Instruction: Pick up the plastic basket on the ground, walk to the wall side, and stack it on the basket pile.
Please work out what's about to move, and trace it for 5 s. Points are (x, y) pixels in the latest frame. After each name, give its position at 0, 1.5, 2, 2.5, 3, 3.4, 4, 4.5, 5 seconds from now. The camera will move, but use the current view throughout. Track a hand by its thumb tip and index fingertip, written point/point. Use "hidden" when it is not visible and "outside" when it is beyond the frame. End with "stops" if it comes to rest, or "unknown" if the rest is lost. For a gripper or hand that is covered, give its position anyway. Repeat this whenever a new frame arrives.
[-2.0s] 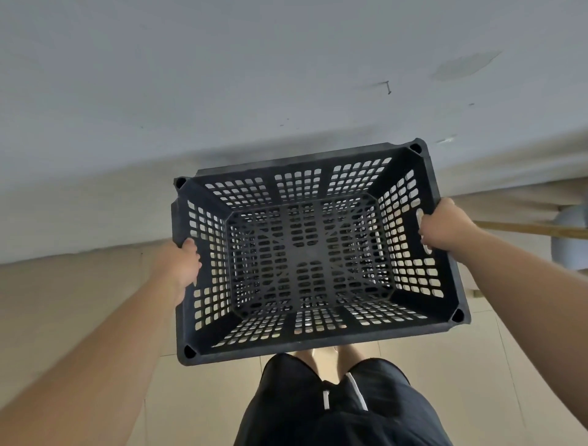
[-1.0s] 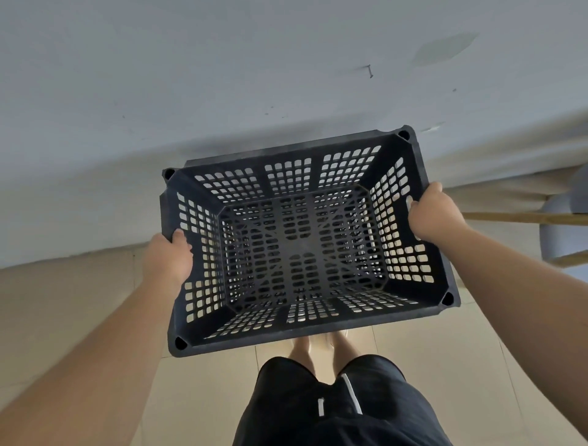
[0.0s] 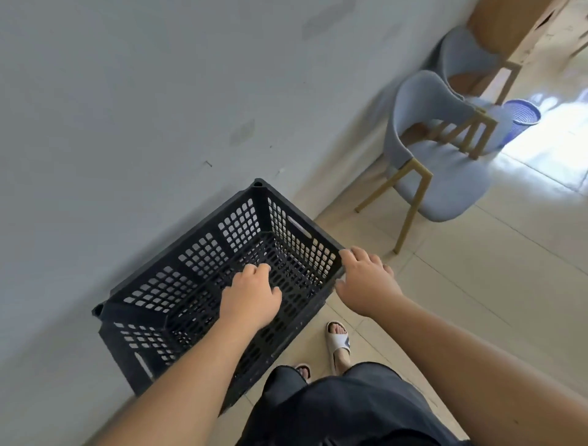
left hand: (277, 283)/(268, 264) outside outside unknown
right hand: (341, 277)/(341, 253) outside outside unknown

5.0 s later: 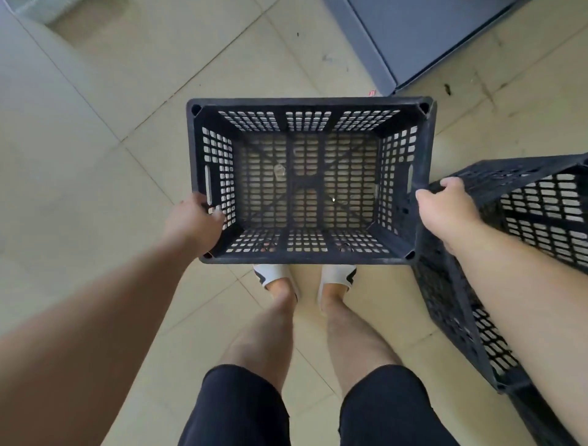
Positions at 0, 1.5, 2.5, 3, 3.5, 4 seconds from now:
black plastic basket: (309, 181) (277, 281) outside outside outside outside

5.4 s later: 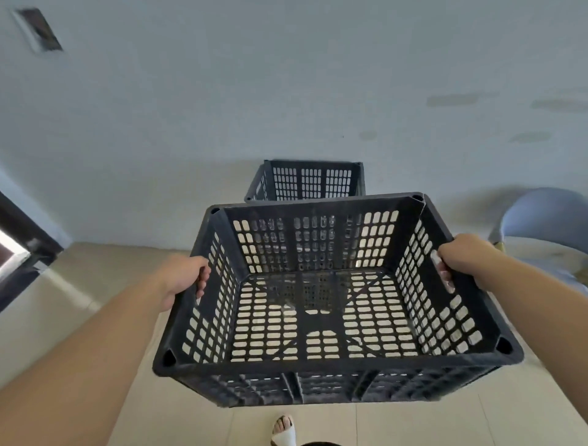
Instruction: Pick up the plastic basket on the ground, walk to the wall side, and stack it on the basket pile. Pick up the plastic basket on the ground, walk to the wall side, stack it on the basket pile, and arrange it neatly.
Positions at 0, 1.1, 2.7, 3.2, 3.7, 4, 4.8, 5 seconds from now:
black plastic basket: (326, 299) (288, 57) (295, 99) (295, 71) (290, 76) (290, 76) hidden hidden
left hand: (207, 270)/(208, 280) (237, 104)/(238, 111) (246, 116)/(249, 122) (248, 109)/(246, 115) (308, 107)/(309, 103) (350, 108)/(357, 105) (561, 348)/outside outside
right hand: (445, 261)/(442, 266) (379, 102)/(374, 103) unknown

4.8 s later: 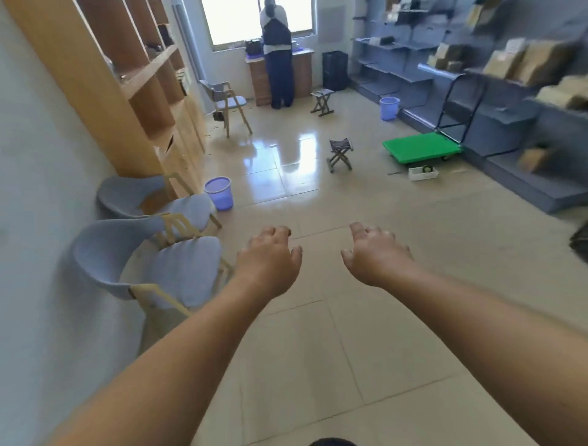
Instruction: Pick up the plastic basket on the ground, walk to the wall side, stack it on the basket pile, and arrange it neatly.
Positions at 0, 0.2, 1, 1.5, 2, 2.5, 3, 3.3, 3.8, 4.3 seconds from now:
left hand: (298, 244)/(287, 232) (386, 224)/(374, 215) (517, 186)/(515, 184) outside outside outside outside outside outside outside
right hand: (344, 247)/(355, 227) (429, 240)/(442, 219) (574, 218)/outside outside outside outside outside outside outside outside

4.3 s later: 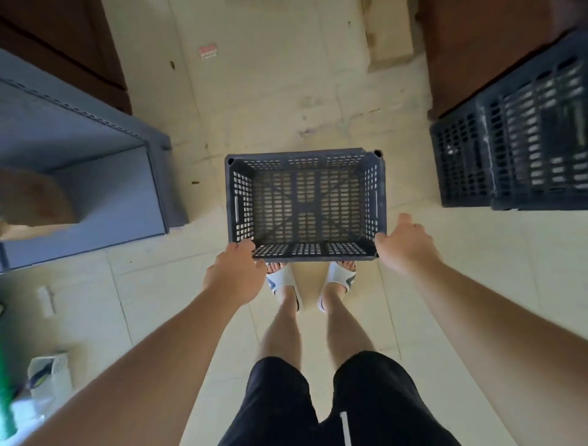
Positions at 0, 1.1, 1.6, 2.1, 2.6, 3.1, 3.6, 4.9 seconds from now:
black plastic basket: (306, 205) (308, 207) (329, 237) (352, 286) (450, 400) outside outside outside
left hand: (258, 258)/(252, 248) (232, 207)/(234, 208) (214, 207)/(216, 214) (158, 190)/(166, 203) (308, 206)/(304, 222) outside outside unknown
right hand: (384, 232)/(399, 222) (380, 196)/(378, 197) (459, 236)/(451, 240) outside outside outside outside outside

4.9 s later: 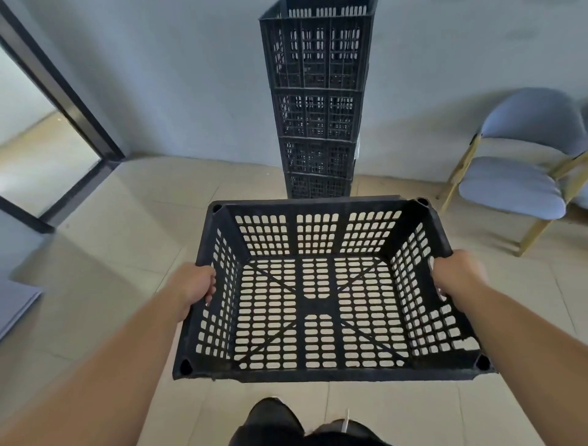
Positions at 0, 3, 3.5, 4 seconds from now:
black plastic basket: (323, 291) outside outside outside
right hand: (439, 264)/(437, 270) outside outside outside

